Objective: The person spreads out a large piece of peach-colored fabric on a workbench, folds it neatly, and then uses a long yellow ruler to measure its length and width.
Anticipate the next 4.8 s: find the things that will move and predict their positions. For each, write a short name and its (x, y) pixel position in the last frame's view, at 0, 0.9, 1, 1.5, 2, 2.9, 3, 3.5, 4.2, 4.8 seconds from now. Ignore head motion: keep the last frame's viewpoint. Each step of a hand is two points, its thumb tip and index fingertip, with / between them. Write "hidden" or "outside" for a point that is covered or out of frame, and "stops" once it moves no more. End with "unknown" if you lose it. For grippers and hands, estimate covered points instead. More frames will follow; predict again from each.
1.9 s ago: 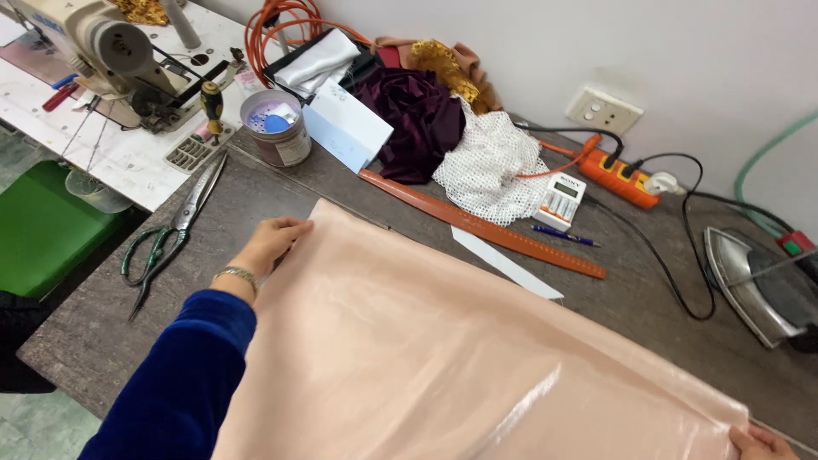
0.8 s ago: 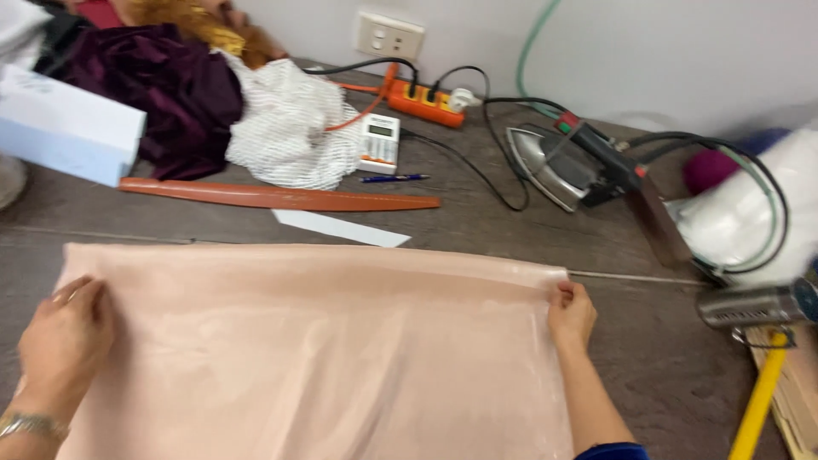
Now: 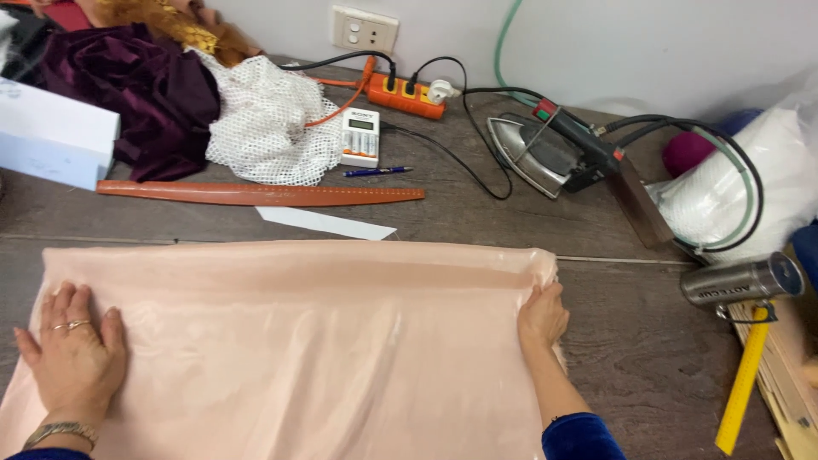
peach satin fabric: (300, 362) (314, 366) (317, 367) (329, 375) (328, 377) (316, 374) (312, 374) (303, 368) stops
right hand: (539, 289)/(547, 296) (538, 276)/(546, 280) stops

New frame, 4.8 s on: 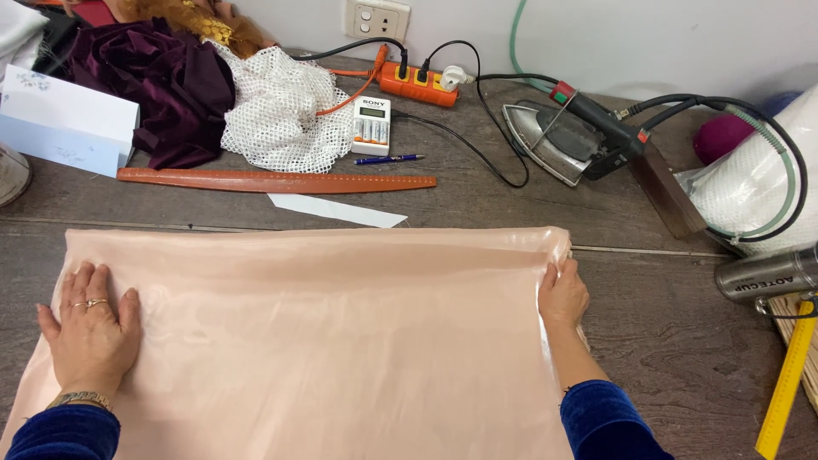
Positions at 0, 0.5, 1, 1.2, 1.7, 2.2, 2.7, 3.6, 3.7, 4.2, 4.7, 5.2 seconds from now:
peach satin fabric: (308, 351) (308, 351) (308, 353) (307, 353) (309, 355) (315, 356) (330, 361) (324, 357) (320, 355) (303, 339) (315, 335) (318, 341)
left hand: (129, 295)/(102, 270) (129, 296)/(101, 270) (131, 294)/(102, 269) (130, 295)/(103, 269) (130, 294)/(102, 269) (132, 296)/(104, 270) (134, 297)/(104, 269) (134, 296)/(104, 272) (135, 296)/(103, 271) (138, 296)/(107, 271) (141, 263)/(133, 235) (142, 263)/(134, 231)
right hand: (553, 268)/(561, 272) (553, 267)/(561, 271) (553, 267)/(562, 273) (554, 267)/(561, 272) (554, 267)/(562, 274) (555, 268)/(563, 272) (563, 266)/(581, 264) (235, 307)/(233, 265) (199, 298)/(194, 258) (140, 282)/(133, 247) (150, 280)/(134, 244) (157, 285)/(164, 244)

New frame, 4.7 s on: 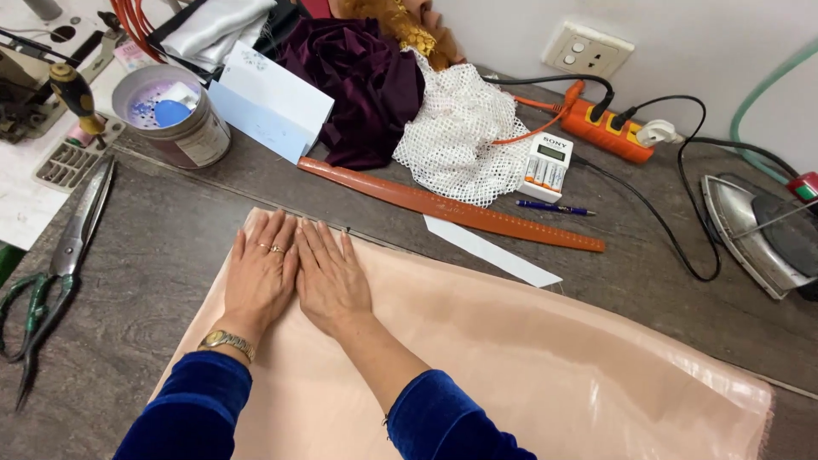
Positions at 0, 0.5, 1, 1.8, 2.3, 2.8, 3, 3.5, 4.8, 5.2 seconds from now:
peach satin fabric: (435, 377) (436, 383) (439, 387) (439, 388) (435, 381) (434, 377) (435, 375) (435, 375) (449, 393) (423, 380)
right hand: (302, 272)/(298, 233) (308, 279)/(322, 240) (365, 294)/(381, 255) (476, 312)/(498, 277) (533, 324)/(557, 293) (585, 335)/(610, 308) (603, 340)/(629, 314) (652, 351)/(677, 328) (544, 284)/(559, 246) (300, 263)/(299, 229)

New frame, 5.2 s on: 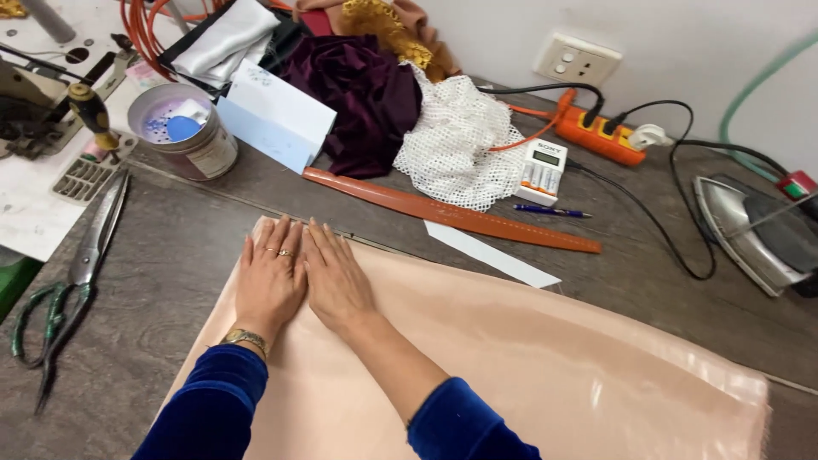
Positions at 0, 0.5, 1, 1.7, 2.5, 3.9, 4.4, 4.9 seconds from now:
peach satin fabric: (428, 377) (432, 375) (438, 381) (446, 385) (446, 382) (457, 425) stops
right hand: (307, 265)/(306, 233) (309, 270)/(300, 233) (344, 281)/(355, 247) (449, 302)/(458, 268) (618, 341)/(634, 312) (702, 370)/(724, 347) stops

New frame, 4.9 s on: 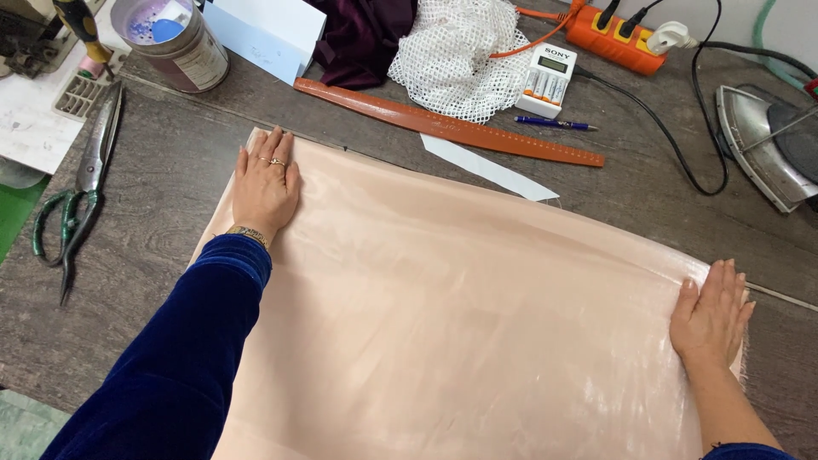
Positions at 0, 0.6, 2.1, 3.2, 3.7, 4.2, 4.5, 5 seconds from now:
peach satin fabric: (447, 328) (447, 327) (424, 305) (445, 306) (425, 307) (444, 327) (450, 327) (431, 309)
left hand: (293, 164)/(289, 134) (293, 164)/(290, 134) (295, 163)/(290, 132) (294, 170)/(293, 135) (273, 267)/(259, 220) (237, 293)/(215, 259) (225, 241)/(203, 219) (239, 149)/(216, 150)
right hand: (692, 282)/(721, 264) (693, 282)/(722, 264) (691, 279)/(721, 266) (688, 287)/(721, 266) (730, 374)/(776, 356) (702, 379)/(737, 360) (726, 358)/(759, 348) (740, 303)/(767, 301)

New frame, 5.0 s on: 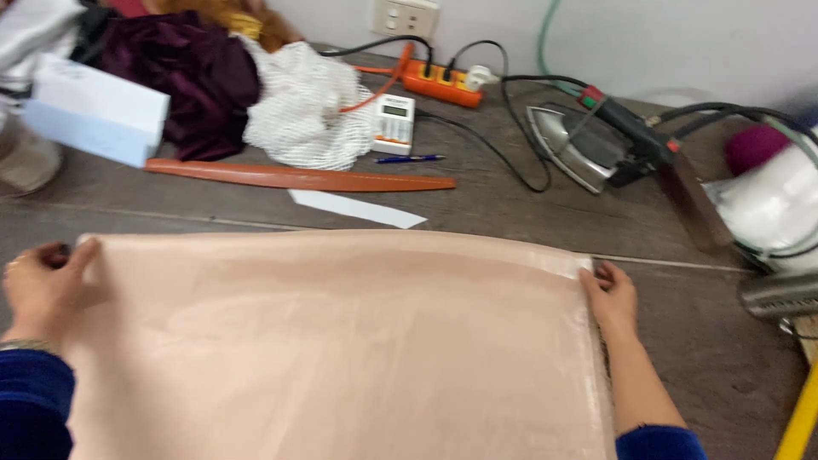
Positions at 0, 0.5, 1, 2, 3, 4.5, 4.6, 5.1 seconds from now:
peach satin fabric: (339, 353) (331, 340) (336, 342) (332, 345) (352, 353) (363, 376) (362, 381) (349, 398)
left hand: (93, 242)/(64, 249) (116, 237)/(89, 240) (124, 239)/(100, 248) (96, 225)/(105, 226) (113, 208)/(130, 245) (142, 256)/(150, 242) (134, 250)/(154, 236) (159, 320)/(176, 309)
right hand: (583, 272)/(603, 264) (564, 261)/(585, 257) (562, 261)/(580, 263) (595, 266)/(587, 258) (609, 258)/(598, 263) (581, 255)/(576, 259) (584, 247)/(573, 261) (572, 295)/(598, 293)

